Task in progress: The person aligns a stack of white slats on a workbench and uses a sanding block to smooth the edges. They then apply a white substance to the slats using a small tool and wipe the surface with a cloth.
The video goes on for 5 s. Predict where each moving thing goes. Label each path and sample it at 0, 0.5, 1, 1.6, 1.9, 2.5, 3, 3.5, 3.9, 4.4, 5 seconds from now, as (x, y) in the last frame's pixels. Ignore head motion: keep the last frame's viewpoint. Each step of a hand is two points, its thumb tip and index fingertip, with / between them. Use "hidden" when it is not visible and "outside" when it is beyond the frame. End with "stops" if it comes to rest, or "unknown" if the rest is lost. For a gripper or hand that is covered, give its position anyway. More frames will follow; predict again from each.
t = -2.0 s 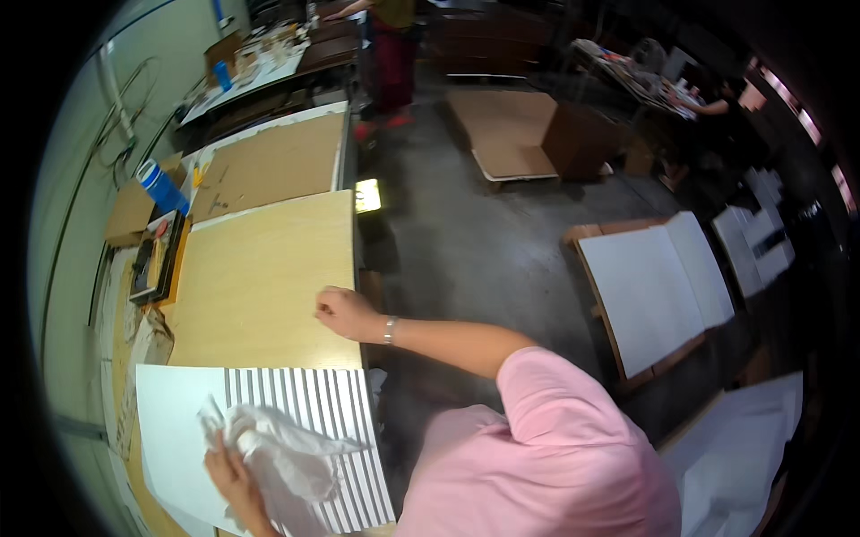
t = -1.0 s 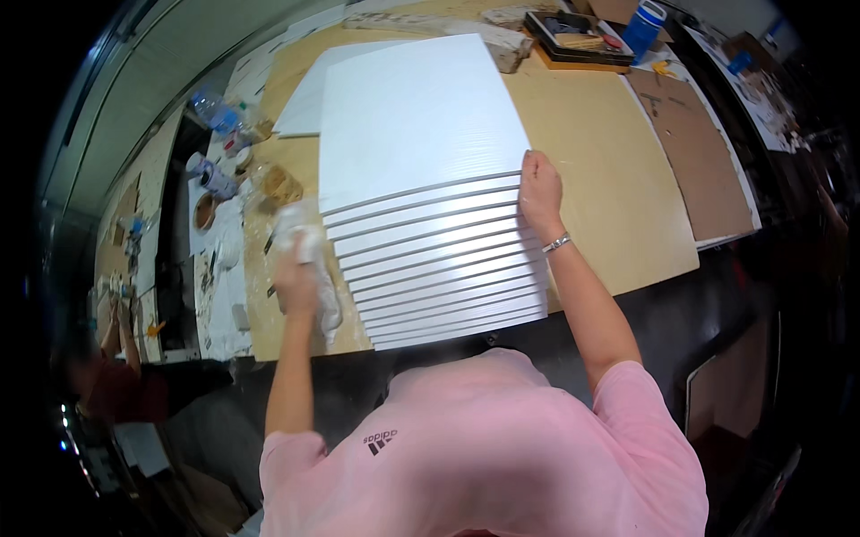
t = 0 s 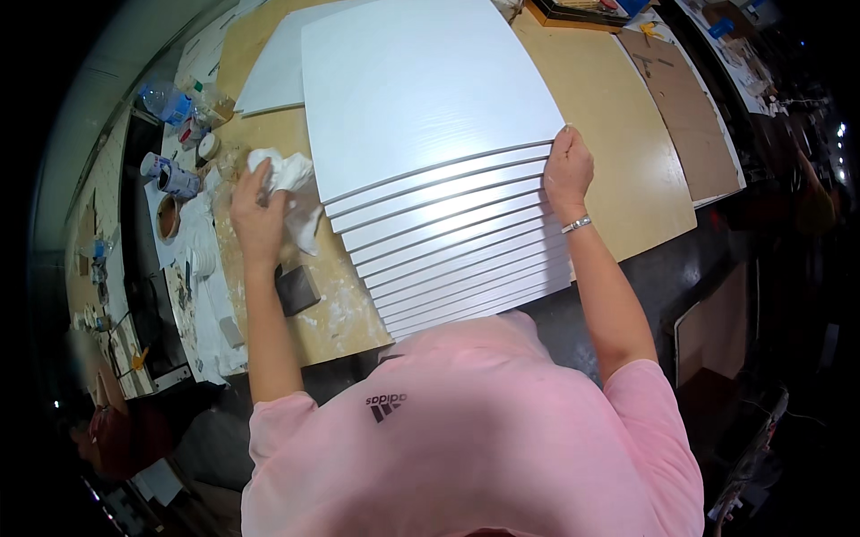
stack of white panels: (437, 148) (436, 152) (431, 163) (438, 155) (433, 159) (406, 194) (372, 198) (379, 220) (405, 224) (443, 222) (444, 216)
white cloth: (289, 191) (227, 260) stops
left hand: (271, 192)/(265, 160) (298, 85)/(295, 69) (379, 2)/(354, 11) (385, 21)/(356, 35) (416, 21)/(391, 47) (409, 46)/(397, 64) (390, 60)/(391, 83) (387, 71)/(386, 94) (402, 62)/(393, 83) (258, 203)/(262, 194) (301, 224)/(325, 203)
right hand: (563, 127)/(556, 143) (569, 129)/(564, 152) (563, 139)/(557, 157) (587, 173)/(569, 162) (575, 214)/(565, 183) (537, 313)/(533, 311) (488, 304)/(481, 305) (510, 303)/(493, 298) (526, 311)/(521, 306) (585, 217)/(575, 190) (577, 169)/(547, 164)

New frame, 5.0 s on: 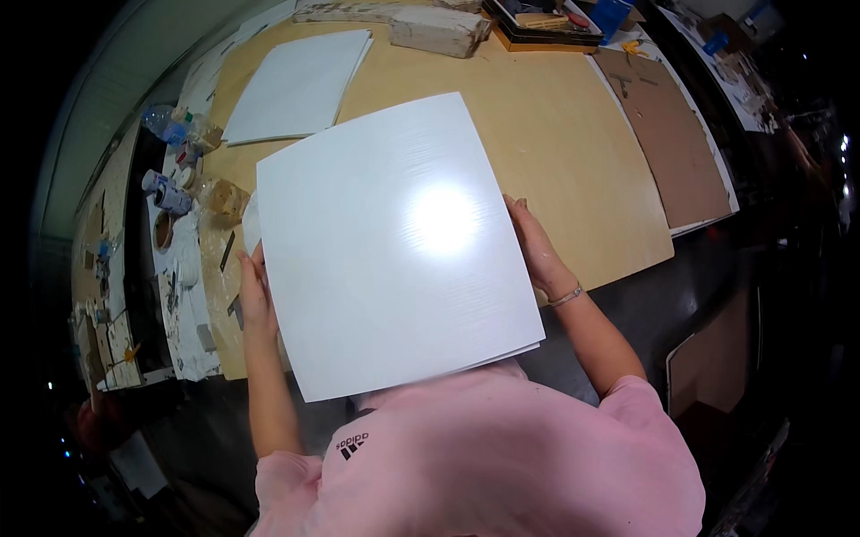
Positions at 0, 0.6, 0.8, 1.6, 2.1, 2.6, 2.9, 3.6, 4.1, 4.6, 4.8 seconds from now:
stack of white panels: (392, 248) (405, 244) (401, 246) (443, 245) (464, 244) (447, 234) (442, 235) (413, 245) (399, 250) stops
clear plastic container of amber liquid: (223, 200) (223, 200) (223, 200) (223, 200) (211, 199) (209, 199) (193, 207) (193, 207) hidden hidden hidden
left hand: (255, 251)/(279, 232) (296, 277)/(314, 265) (299, 280)/(315, 269) (286, 230)/(281, 221) (239, 200)/(224, 181) (237, 193)/(229, 181) (200, 216)/(196, 205) (268, 123)/(278, 115) (406, 98)/(397, 100) (397, 103)/(395, 119) (399, 107)/(396, 123)

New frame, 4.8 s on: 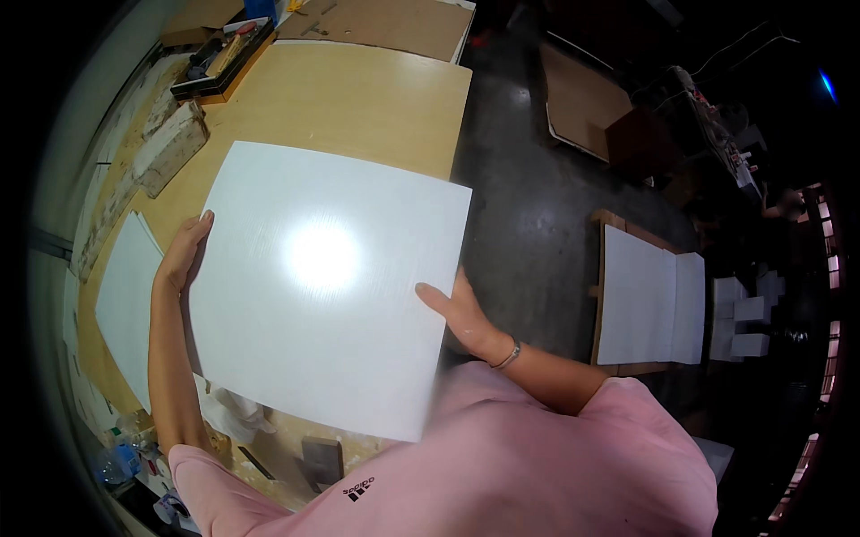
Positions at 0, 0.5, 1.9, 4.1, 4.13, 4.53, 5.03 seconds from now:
left hand: (211, 214)/(221, 228) (192, 230)/(225, 237) (190, 264)/(222, 268) (189, 298)/(203, 293) (189, 298)/(203, 293) (186, 298)/(203, 297) (190, 308)/(205, 300)
right hand: (419, 283)/(429, 251) (448, 269)/(418, 271) (434, 276)/(389, 289) (414, 374)/(439, 369) (412, 379)/(438, 369) (401, 400)/(443, 379) (405, 396)/(439, 377)

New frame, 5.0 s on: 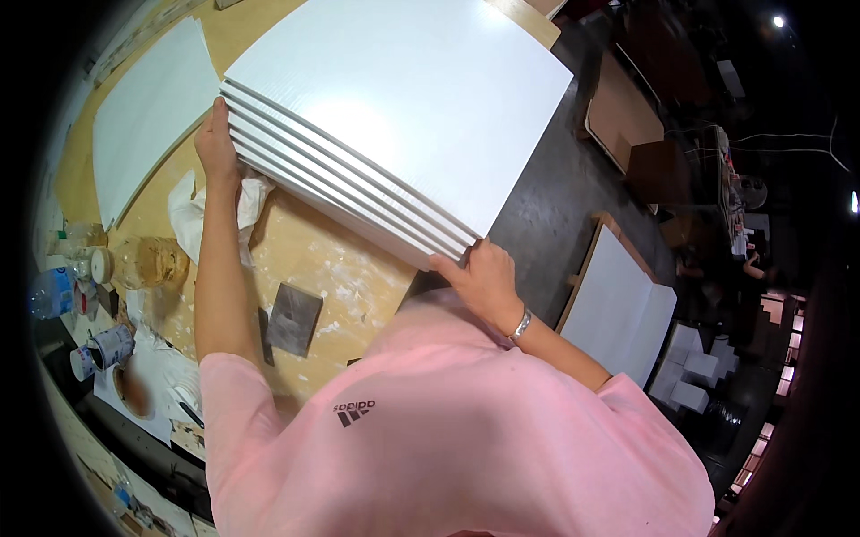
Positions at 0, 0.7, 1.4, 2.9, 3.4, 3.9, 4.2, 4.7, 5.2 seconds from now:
stack of white panels: (387, 124) (392, 123) (397, 122) (399, 110) (404, 109) (404, 111) (408, 112) (403, 108) (407, 105)
left hand: (222, 101)/(238, 104) (226, 101)/(239, 104) (233, 105)/(242, 106) (242, 106)/(247, 111) (250, 102)/(250, 113) (249, 113)/(249, 125) (254, 109)/(250, 122) (254, 111)/(250, 117) (262, 106)/(253, 114)
right hand: (428, 261)/(461, 259) (439, 240)/(460, 264) (433, 250)/(457, 268) (422, 257)/(443, 269) (412, 263)/(429, 271) (417, 259)/(433, 264) (418, 253)/(437, 271) (405, 265)/(427, 269) (416, 268)/(429, 270)

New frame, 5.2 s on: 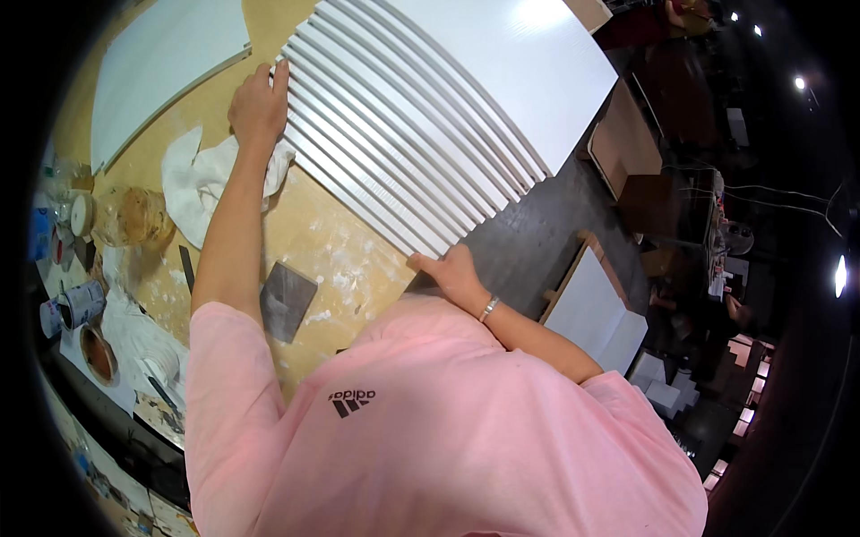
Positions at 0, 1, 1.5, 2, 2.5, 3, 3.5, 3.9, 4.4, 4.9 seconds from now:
stack of white panels: (437, 94) (457, 98) (463, 95) (462, 96) (462, 98) (464, 96) (464, 89) (468, 89) (465, 89) (461, 85)
left hand: (283, 65)/(270, 73) outside/(305, 17) outside outside outside/(315, 7) outside/(311, 12) outside outside outside/(312, 10) (308, 0)/(299, 27)
right hand: (415, 263)/(426, 266) (486, 177)/(490, 202) (518, 153)/(519, 178) (507, 155)/(509, 186) (485, 170)/(502, 182) (472, 182)/(499, 191) (537, 144)/(529, 174) (537, 135)/(526, 173) (499, 163)/(505, 193) (472, 189)/(494, 201)

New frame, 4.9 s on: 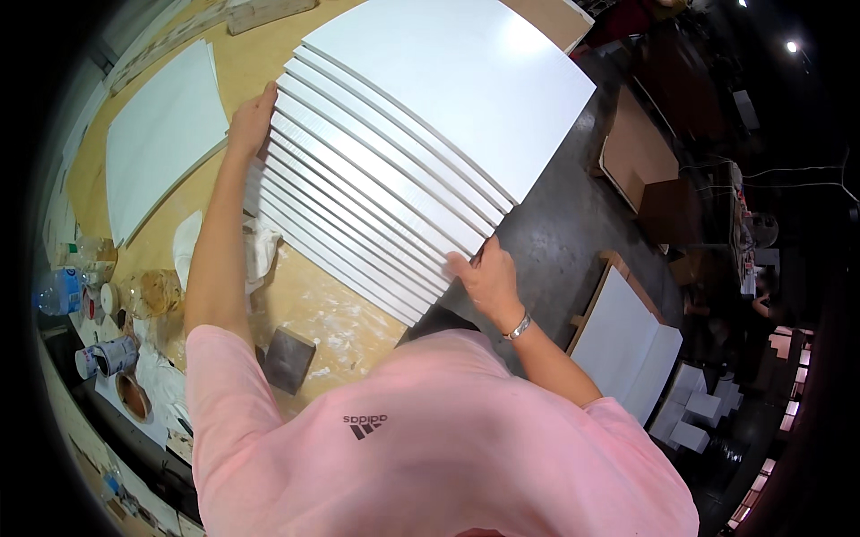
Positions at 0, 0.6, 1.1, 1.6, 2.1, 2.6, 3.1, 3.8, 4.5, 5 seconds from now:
stack of white panels: (419, 145) (426, 142) (422, 142) (428, 142) (427, 136) (423, 137) (408, 131) stops
dark gray sanding block: (288, 360) (288, 360) (288, 360) (288, 360) (288, 360) (288, 360) (288, 360) (293, 351) (268, 130) (266, 109)
left hand: (273, 80)/(275, 102) (277, 84)/(278, 110) (265, 98)/(272, 119) (272, 99)/(275, 124) (267, 100)/(275, 120) (252, 138)/(267, 149) (228, 188)/(228, 177) (305, 351)/(282, 316) (291, 141)/(267, 118) (284, 132)/(262, 106)
right hand: (446, 247)/(477, 251) (454, 244)/(475, 247) (434, 262)/(469, 263) (441, 254)/(465, 270) (459, 244)/(469, 275) (427, 281)/(453, 289) (435, 307)/(454, 318) (485, 106)/(491, 98) (433, 73)/(425, 40) (437, 73)/(428, 41)

